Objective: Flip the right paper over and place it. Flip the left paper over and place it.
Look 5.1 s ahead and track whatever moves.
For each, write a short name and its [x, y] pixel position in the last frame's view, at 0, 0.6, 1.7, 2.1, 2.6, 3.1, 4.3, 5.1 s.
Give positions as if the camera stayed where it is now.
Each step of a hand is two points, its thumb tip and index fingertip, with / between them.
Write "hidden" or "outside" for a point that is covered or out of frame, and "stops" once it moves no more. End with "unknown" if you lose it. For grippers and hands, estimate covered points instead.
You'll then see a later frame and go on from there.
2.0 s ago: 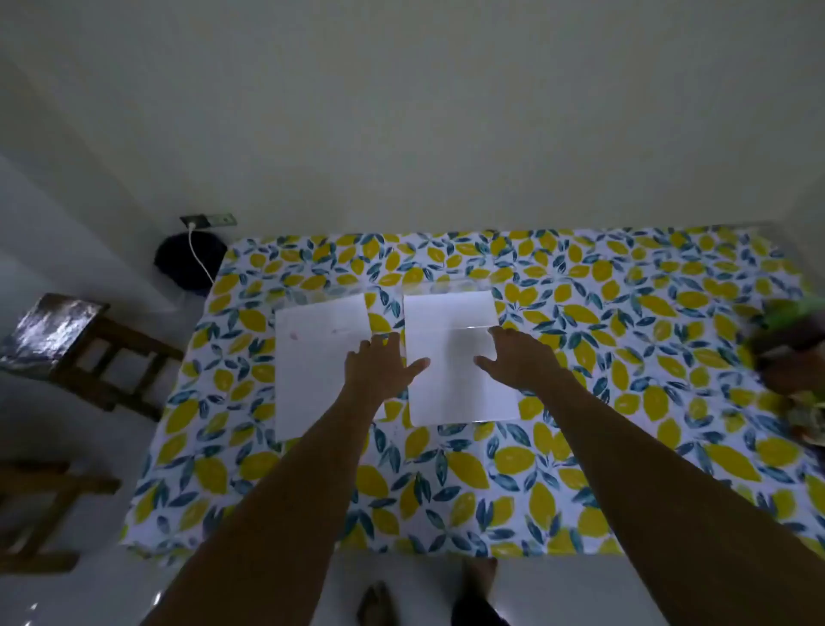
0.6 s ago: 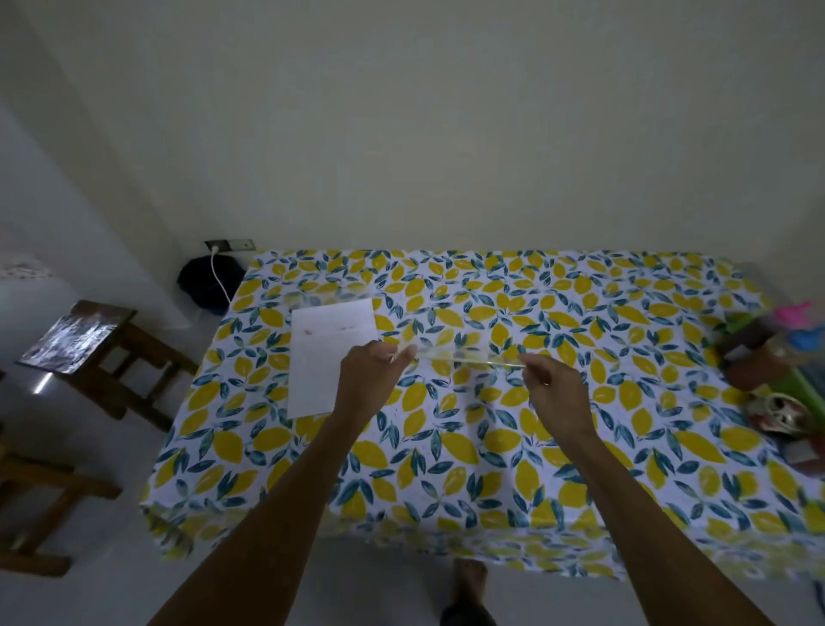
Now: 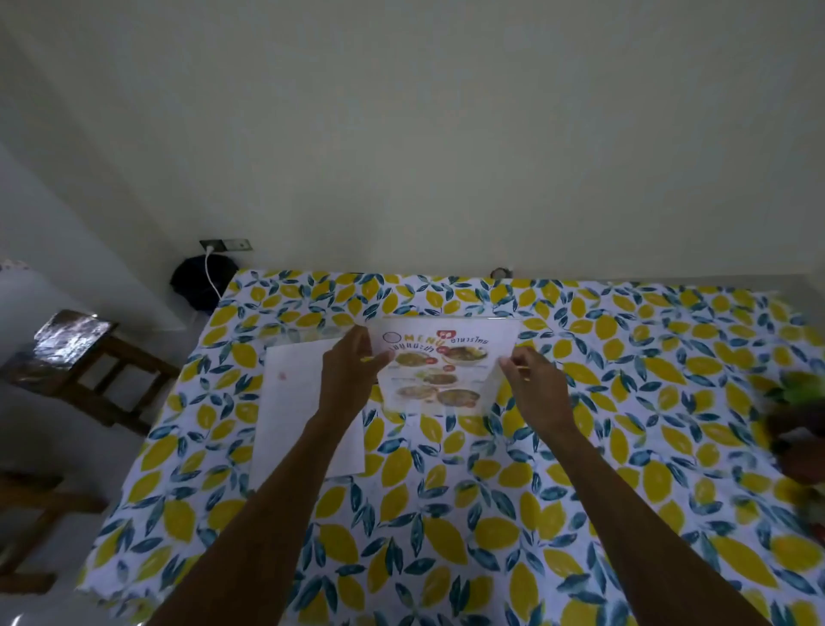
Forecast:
Thai food menu in clear stand: [441, 365] [440, 347] stops
Chinese food menu in clear stand: [297, 407] [297, 407] [297, 407] [304, 405] [287, 429] [253, 459] [302, 360] [303, 355]
left hand: [396, 352]/[377, 350] [399, 356]/[384, 348] [260, 445]/[248, 435] [260, 470]/[247, 458] [217, 467]/[206, 470] [153, 462]/[151, 464] [242, 362]/[241, 347] [243, 357]/[241, 342]
right hand: [505, 359]/[512, 373] [492, 367]/[500, 382] [371, 451]/[397, 433] [342, 473]/[365, 464] [331, 500]/[339, 469] [315, 488]/[321, 479] [354, 377]/[352, 389] [357, 373]/[356, 387]

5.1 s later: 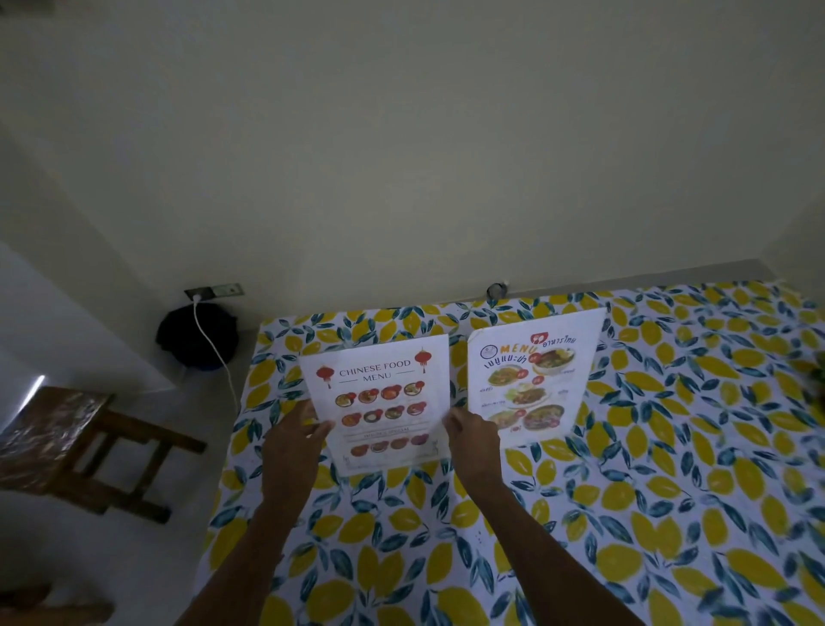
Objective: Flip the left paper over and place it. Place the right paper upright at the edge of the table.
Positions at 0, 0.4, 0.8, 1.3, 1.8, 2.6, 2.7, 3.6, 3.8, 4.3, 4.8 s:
Thai food menu in clear stand: [530, 381] [530, 381] [530, 381] [530, 381] [527, 383] [701, 289] [734, 273] [771, 262] stops
left hand: [333, 419]/[326, 403] [333, 425]/[325, 409] [361, 454]/[323, 433] [491, 464]/[454, 429] [493, 406]/[457, 382] [673, 291]/[654, 279] [713, 276]/[692, 266] [773, 260]/[758, 256] [771, 259]/[753, 259] [781, 271]/[761, 259] [814, 273]/[784, 255]
right hand: [452, 417]/[453, 432] [454, 420]/[454, 432] [490, 446]/[483, 425] [607, 455]/[593, 425] [589, 404]/[595, 371] [779, 299]/[772, 296] [812, 282]/[808, 281] outside outside outside outside

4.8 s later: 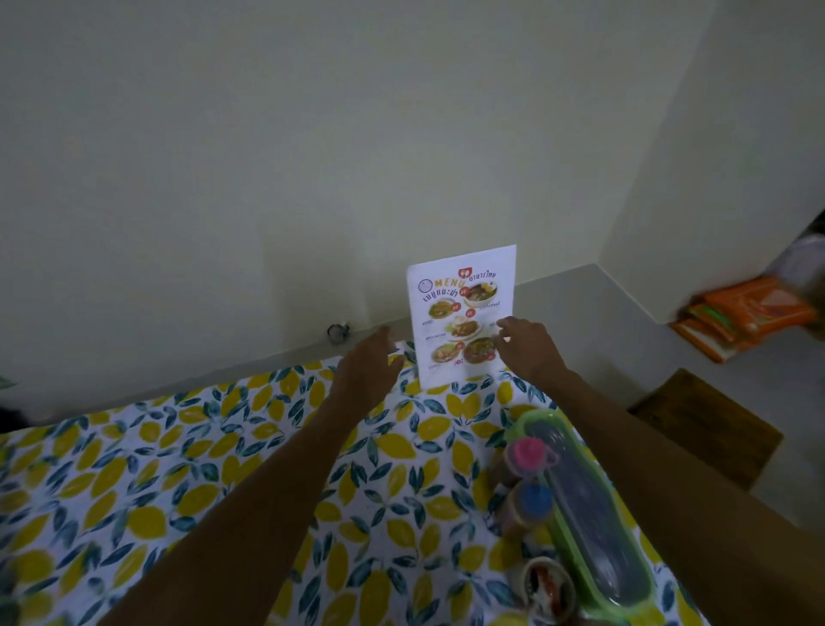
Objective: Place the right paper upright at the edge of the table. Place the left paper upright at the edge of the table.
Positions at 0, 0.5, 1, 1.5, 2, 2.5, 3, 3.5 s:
left hand: [405, 355]/[390, 333] [231, 516]/[217, 465] outside outside outside outside outside outside
right hand: [495, 338]/[501, 329] [315, 470]/[332, 428] outside/[38, 587] outside outside outside outside outside

